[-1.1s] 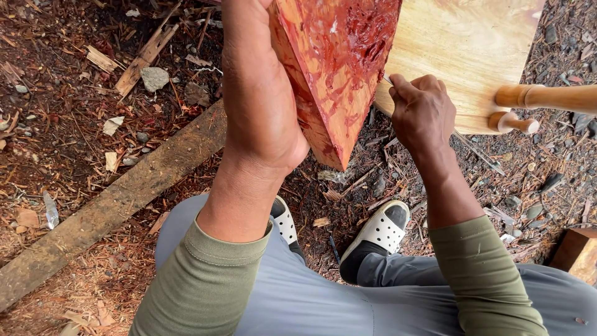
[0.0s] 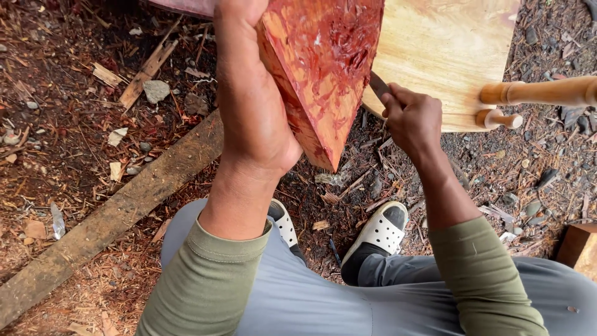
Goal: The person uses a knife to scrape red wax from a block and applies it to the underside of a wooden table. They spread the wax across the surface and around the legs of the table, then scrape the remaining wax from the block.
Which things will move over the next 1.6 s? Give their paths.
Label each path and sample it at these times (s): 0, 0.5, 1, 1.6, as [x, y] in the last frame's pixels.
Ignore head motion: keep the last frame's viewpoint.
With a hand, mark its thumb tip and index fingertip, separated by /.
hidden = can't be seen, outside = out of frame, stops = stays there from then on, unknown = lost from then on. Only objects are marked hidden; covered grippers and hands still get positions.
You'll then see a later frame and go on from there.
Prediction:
wooden block coated in red wax: [323, 73] [315, 65] [313, 58] [326, 48]
metal knife: [382, 90] [372, 88] [368, 92] [362, 99]
right hand: [387, 96]/[392, 86] [369, 99]/[377, 90] [372, 100]/[377, 90] [368, 105]/[372, 94]

